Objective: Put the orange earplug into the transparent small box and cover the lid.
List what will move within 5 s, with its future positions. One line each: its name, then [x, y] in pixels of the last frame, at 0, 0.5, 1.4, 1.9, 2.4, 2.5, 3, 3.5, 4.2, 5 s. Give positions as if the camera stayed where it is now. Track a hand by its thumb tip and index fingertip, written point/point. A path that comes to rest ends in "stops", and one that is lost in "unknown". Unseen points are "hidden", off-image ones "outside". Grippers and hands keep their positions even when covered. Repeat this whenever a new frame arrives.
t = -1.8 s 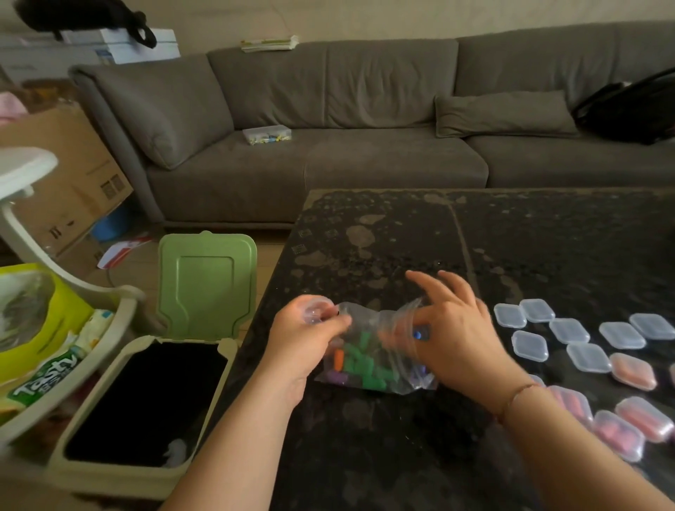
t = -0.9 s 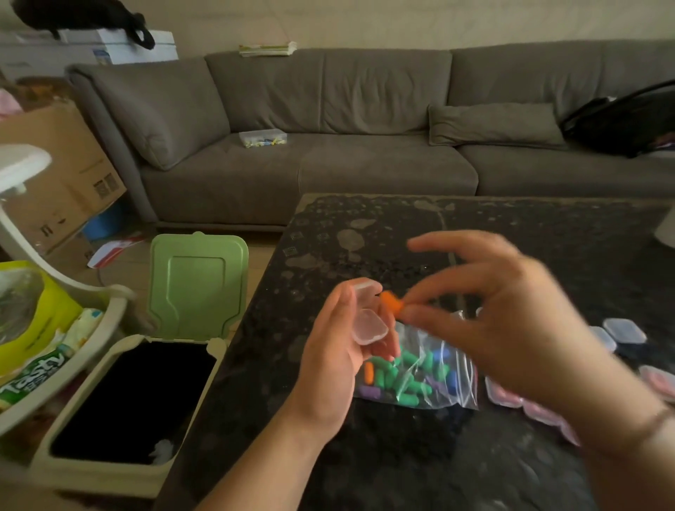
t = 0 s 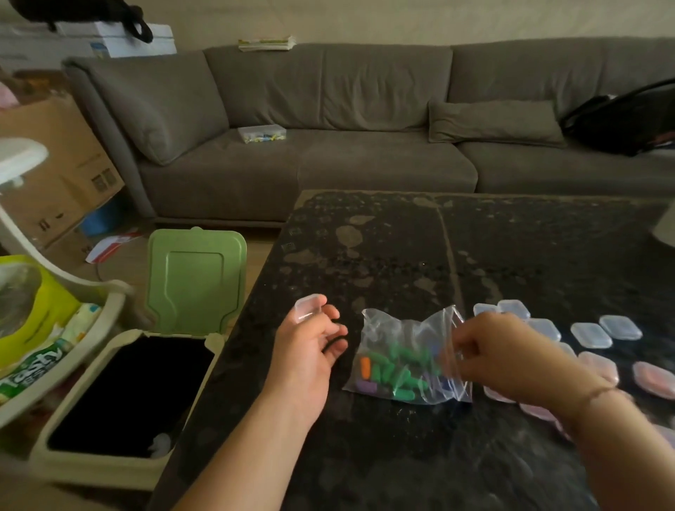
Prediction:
clear zip bag of earplugs: [409, 358] [399, 363] [382, 355] [382, 355] [409, 350] [395, 372] stops
small transparent box: [309, 311] [331, 337] [321, 337] [322, 338] [311, 328] [311, 317] [330, 316] [349, 323] [331, 320] [369, 323]
orange earplug: [339, 334] [329, 344] [321, 345] [323, 345] [314, 336] [314, 325] [332, 327] [346, 338] [330, 330] hidden
orange earplug: [366, 368] [366, 368] [358, 364] [359, 367] [431, 347] [454, 347] [422, 289] [355, 322] [337, 321] hidden
left hand: [336, 324]/[333, 299] [363, 363]/[351, 313] [355, 358]/[340, 309] [354, 357]/[340, 309] [347, 337]/[326, 300] [354, 320]/[326, 292] [333, 312]/[344, 296] [358, 326]/[377, 302] [306, 292]/[353, 290] [374, 323]/[359, 273]
right hand: [448, 363]/[461, 384] [390, 367]/[410, 363] [373, 359]/[375, 350] [366, 362]/[374, 349] [427, 349]/[449, 360] [444, 348]/[463, 355] [424, 291]/[431, 301] [362, 312]/[366, 340] [353, 327]/[365, 326] [369, 313]/[361, 324]

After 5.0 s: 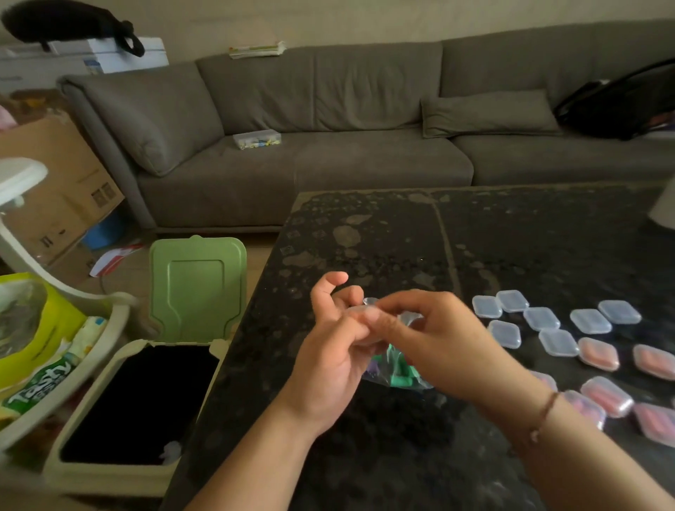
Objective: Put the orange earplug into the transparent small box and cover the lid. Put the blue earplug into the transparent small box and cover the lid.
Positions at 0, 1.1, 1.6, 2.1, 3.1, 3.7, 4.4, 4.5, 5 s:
clear zip bag of earplugs: [399, 367] [403, 336] [404, 339] [421, 351] [421, 351] [421, 351] [396, 343] [396, 343] [417, 353]
small transparent box: [364, 319] [614, 339] hidden hidden [633, 345] stops
small transparent box: [591, 320] [591, 320] [591, 320] [572, 286] [406, 322] [402, 332] [329, 327] [332, 326] [384, 359]
blue earplug: hidden [414, 370] [414, 370] [414, 370] [414, 370] [414, 370] [417, 373] [417, 373] [387, 364]
left hand: [370, 320]/[354, 272] [352, 374]/[379, 323] [350, 353]/[391, 314] [380, 318]/[389, 307] [407, 328]/[409, 307] [407, 339]/[419, 302] [335, 298]/[352, 291] [341, 298]/[355, 291] [387, 317]/[420, 324]
right hand: [364, 310]/[358, 321] [626, 311]/[630, 315] [587, 323]/[578, 287] [563, 300]/[570, 271] [423, 327]/[424, 322] [413, 324]/[400, 307] [402, 364]/[421, 359] [406, 364]/[415, 355] [394, 374]/[373, 349]

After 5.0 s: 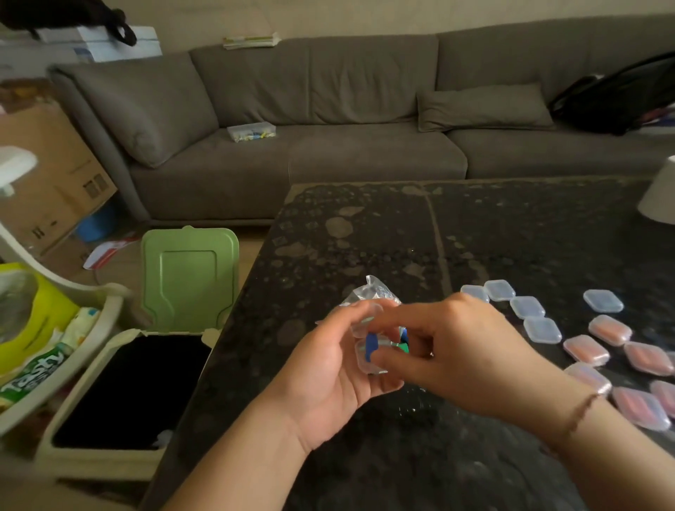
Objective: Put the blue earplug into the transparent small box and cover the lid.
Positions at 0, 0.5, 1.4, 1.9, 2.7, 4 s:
small transparent box: [369, 342] [357, 330] [360, 336] [375, 359] [376, 335] [566, 313]
blue earplug: [371, 347] [351, 342] [349, 348] [361, 365] [371, 337] hidden
blue earplug: [404, 335] [404, 335] [409, 315] [378, 368] [382, 345] hidden
left hand: [373, 303]/[406, 309] [359, 294]/[385, 296] [368, 299]/[395, 306] [388, 310]/[431, 325] [389, 351]/[384, 277] [423, 330]/[404, 331]
right hand: [377, 356]/[359, 332] [418, 319]/[415, 320] [421, 320]/[418, 315] [393, 345]/[378, 355] [398, 351]/[381, 349] [592, 303]/[580, 294]

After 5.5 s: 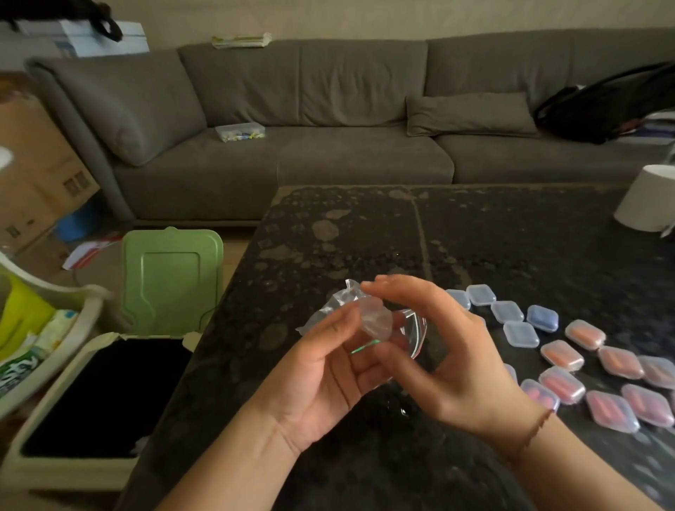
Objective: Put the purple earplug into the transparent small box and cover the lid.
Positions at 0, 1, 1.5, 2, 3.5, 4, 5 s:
small transparent box: [373, 317] [375, 319] [381, 328] [284, 308] [307, 325] [317, 314] [277, 294]
left hand: [367, 306]/[392, 303] [374, 316]/[380, 306] [390, 352]/[398, 306] [315, 296]/[305, 297] [329, 308]/[329, 318] [320, 279]/[345, 299] [262, 263]/[297, 276]
right hand: [379, 339]/[374, 289] [386, 324]/[394, 325] [393, 312]/[390, 303] [387, 342]/[378, 342] [370, 327]/[367, 316] [399, 305]/[405, 308] [397, 348]/[395, 358]

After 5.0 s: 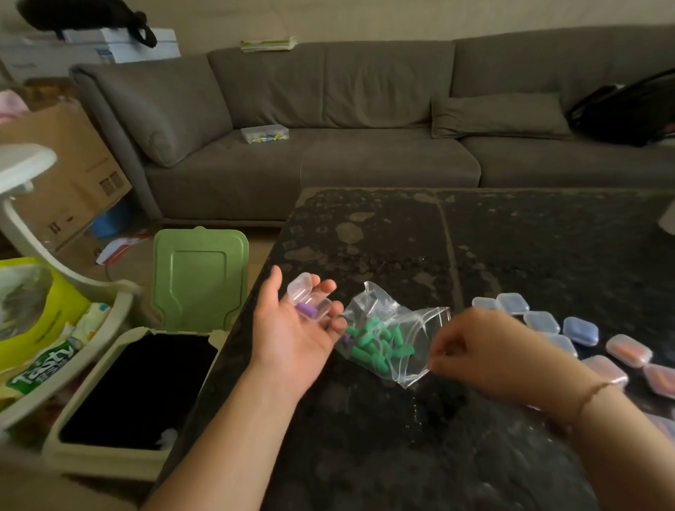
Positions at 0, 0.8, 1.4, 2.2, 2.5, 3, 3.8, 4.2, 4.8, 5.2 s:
clear zip bag of earplugs: [390, 337] [372, 335] [372, 340] [376, 345] [379, 337] [385, 341] [419, 350] [401, 369] stops
small transparent box: [308, 297] [300, 307] [301, 322] [306, 317] [308, 318] [319, 321] [359, 336] [352, 316] [361, 328] [367, 329]
purple earplug: [307, 310] [303, 314] [296, 330] [308, 325] [312, 327] [323, 331] [359, 341] [340, 326] [354, 340] [360, 342]
purple earplug: [344, 339] [344, 339] [344, 339] [344, 339] [349, 346] [361, 349] [403, 326] [474, 287] [371, 338] [383, 341]
left hand: [291, 266]/[325, 279] [306, 299]/[305, 287] [324, 351]/[314, 312] [335, 341]/[324, 307] [340, 338]/[324, 305] [352, 339]/[339, 307] [364, 306]/[371, 320] [353, 288]/[354, 299] [360, 292]/[382, 311] [368, 295]/[390, 313]
right hand: [426, 357]/[424, 366] [366, 344]/[383, 335] [383, 349]/[388, 346] [364, 364]/[360, 345] [361, 355]/[362, 331] [368, 357]/[374, 322] [441, 349]/[438, 355] [427, 302]/[432, 298] [372, 349]/[366, 329] [372, 343]/[373, 332]

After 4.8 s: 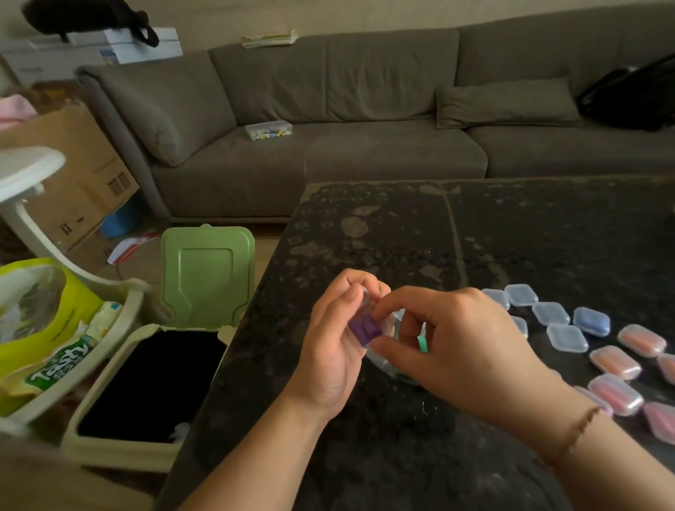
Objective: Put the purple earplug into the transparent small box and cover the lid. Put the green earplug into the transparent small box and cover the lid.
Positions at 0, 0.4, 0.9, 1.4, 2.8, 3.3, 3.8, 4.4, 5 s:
clear zip bag of earplugs: [395, 353] [395, 353] [395, 353] [395, 353] [473, 352] [441, 328] stops
small transparent box: [366, 320] [372, 321] [371, 321] [370, 320] outside stops
small transparent box: [566, 337] [566, 337] [566, 337] [566, 337] [566, 337] [571, 333] [485, 305] [405, 312] [412, 321]
left hand: [365, 285]/[387, 304] [373, 288]/[396, 306] [370, 283]/[393, 307] [369, 282]/[393, 307] [453, 396]/[447, 305] [394, 361]/[409, 284] [381, 292]/[412, 306] [422, 316]/[420, 293] [422, 329]/[423, 304]
right hand: [378, 342]/[372, 322] [378, 336]/[379, 325] [384, 324]/[383, 330] [390, 322]/[389, 322] outside [555, 335]/[542, 305] [486, 327]/[472, 273] [425, 325]/[427, 314] [429, 331]/[431, 326]

